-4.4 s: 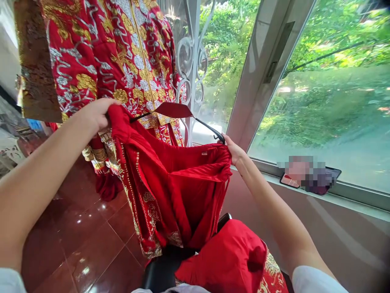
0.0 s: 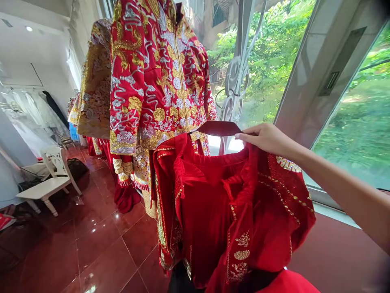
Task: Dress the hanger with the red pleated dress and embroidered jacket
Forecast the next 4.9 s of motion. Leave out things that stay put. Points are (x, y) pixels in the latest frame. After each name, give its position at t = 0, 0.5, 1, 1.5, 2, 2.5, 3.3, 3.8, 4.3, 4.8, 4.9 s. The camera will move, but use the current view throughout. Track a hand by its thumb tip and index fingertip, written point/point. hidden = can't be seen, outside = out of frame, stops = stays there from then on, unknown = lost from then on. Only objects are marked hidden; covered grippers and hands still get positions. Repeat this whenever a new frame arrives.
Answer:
red pleated dress with gold embroidery: (222, 208) (221, 213) (224, 216) (239, 224) (240, 223) (231, 227) (238, 230) (233, 222) (229, 221) (222, 220) (223, 220)
dark clothes hanger: (218, 129) (217, 130) (218, 127) (222, 128) (229, 127) (222, 128) (223, 127) (227, 126) (225, 127) stops
right hand: (232, 136)/(242, 145) (229, 137)/(241, 145) (246, 144)/(244, 142) (249, 140)/(260, 146) (249, 139)/(254, 147) (233, 132)/(238, 137) (237, 136)/(243, 135) (270, 119)/(278, 133) (264, 144)/(256, 145) (276, 180)/(277, 189) (246, 197)/(255, 208)

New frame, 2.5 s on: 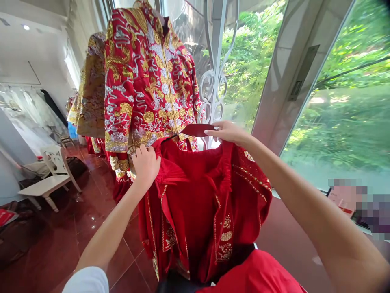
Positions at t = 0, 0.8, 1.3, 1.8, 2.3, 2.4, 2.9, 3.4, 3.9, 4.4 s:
red pleated dress with gold embroidery: (200, 208) (204, 209) (200, 203) (199, 203) (194, 203) (195, 202) (194, 201) (198, 193) (199, 189) (198, 188)
left hand: (156, 155)/(152, 154) (183, 149)/(175, 155) (167, 128)/(160, 138) (172, 135)/(168, 142) (179, 173)/(181, 160) (175, 183)/(186, 174) (186, 163)/(185, 169) (191, 199)/(187, 187) (184, 203)/(178, 188) (185, 204)/(188, 204)
right hand: (206, 134)/(211, 137) (210, 137)/(215, 135) (233, 123)/(239, 135) (228, 143)/(225, 144) (234, 171)/(237, 179) (215, 186)/(223, 194) (192, 168)/(205, 175) (201, 194)/(206, 209) (188, 182)/(187, 182) (185, 199)/(184, 204)

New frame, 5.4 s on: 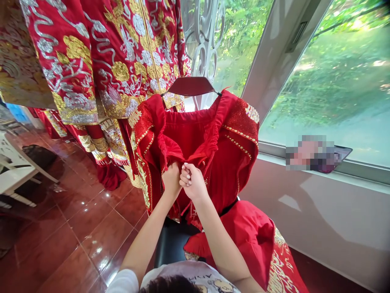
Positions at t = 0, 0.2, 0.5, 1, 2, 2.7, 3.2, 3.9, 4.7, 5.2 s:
red pleated dress with gold embroidery: (192, 161) (192, 160) (193, 160) (190, 163) (201, 164) (194, 164) (195, 165) (193, 169) (194, 172) (193, 168)
right hand: (183, 164)/(184, 170) (181, 164)/(182, 169) (183, 153)/(183, 158) (202, 141)/(195, 146) (239, 80)/(257, 93) (232, 94)/(235, 105) (233, 102)/(226, 97) (194, 150)/(193, 153) (188, 141)/(191, 149) (185, 151)/(182, 157)

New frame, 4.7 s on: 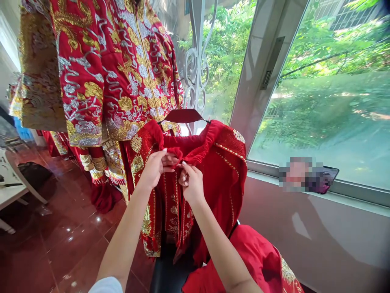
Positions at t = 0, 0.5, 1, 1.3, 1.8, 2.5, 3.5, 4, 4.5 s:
red pleated dress with gold embroidery: (186, 191) (186, 188) (188, 184) (187, 187) (187, 190) (187, 187) (186, 185) (188, 185) (189, 184)
right hand: (182, 162)/(185, 169) (179, 171)/(176, 177) (177, 164)/(175, 175) (189, 160)/(192, 167) (183, 146)/(196, 157) (191, 167)/(191, 165) (191, 182)/(188, 190) (183, 190)/(179, 192) (182, 193)/(182, 196)

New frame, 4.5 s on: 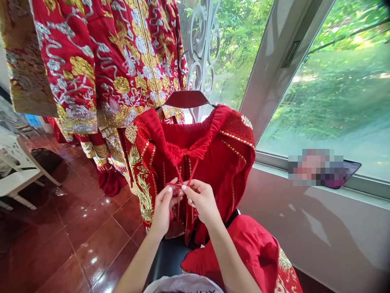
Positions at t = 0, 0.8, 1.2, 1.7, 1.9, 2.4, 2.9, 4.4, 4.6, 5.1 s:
red pleated dress with gold embroidery: (189, 175) (188, 175) (188, 174) (186, 179) (185, 179) (188, 183) (186, 183) (186, 180) stops
left hand: (171, 186)/(179, 185) (172, 172)/(164, 170) (104, 210)/(137, 207) (182, 163)/(171, 176) (135, 130)/(127, 143) (183, 144)/(179, 141) (175, 139)/(179, 135) (184, 133)/(184, 134) (181, 136)/(182, 137) (171, 132)/(171, 134)
right hand: (180, 185)/(181, 187) (179, 187)/(177, 188) (181, 185)/(181, 189) (197, 169)/(195, 164) (225, 144)/(222, 139) (192, 140)/(196, 141) (197, 135)/(191, 129) (187, 129)/(181, 108) (188, 130)/(186, 103) (195, 129)/(198, 102)

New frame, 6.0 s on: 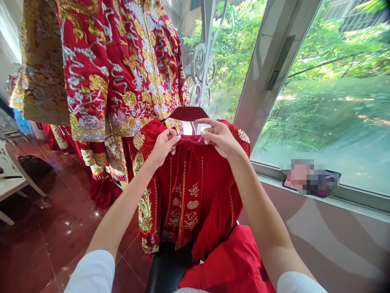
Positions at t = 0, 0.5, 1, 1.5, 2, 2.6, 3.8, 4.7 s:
left hand: (182, 138)/(175, 138) (177, 138)/(167, 138) (183, 153)/(182, 148) (182, 143)/(191, 137) (184, 144)/(189, 138) (184, 169)/(183, 171) (159, 125)/(159, 121) (155, 125)/(153, 127)
right hand: (199, 134)/(195, 124) (210, 133)/(211, 127) (197, 158)/(193, 157) (186, 156)/(188, 158) (187, 156)/(186, 162) (187, 156)/(188, 165) (225, 127)/(225, 118) (235, 125)/(234, 136)

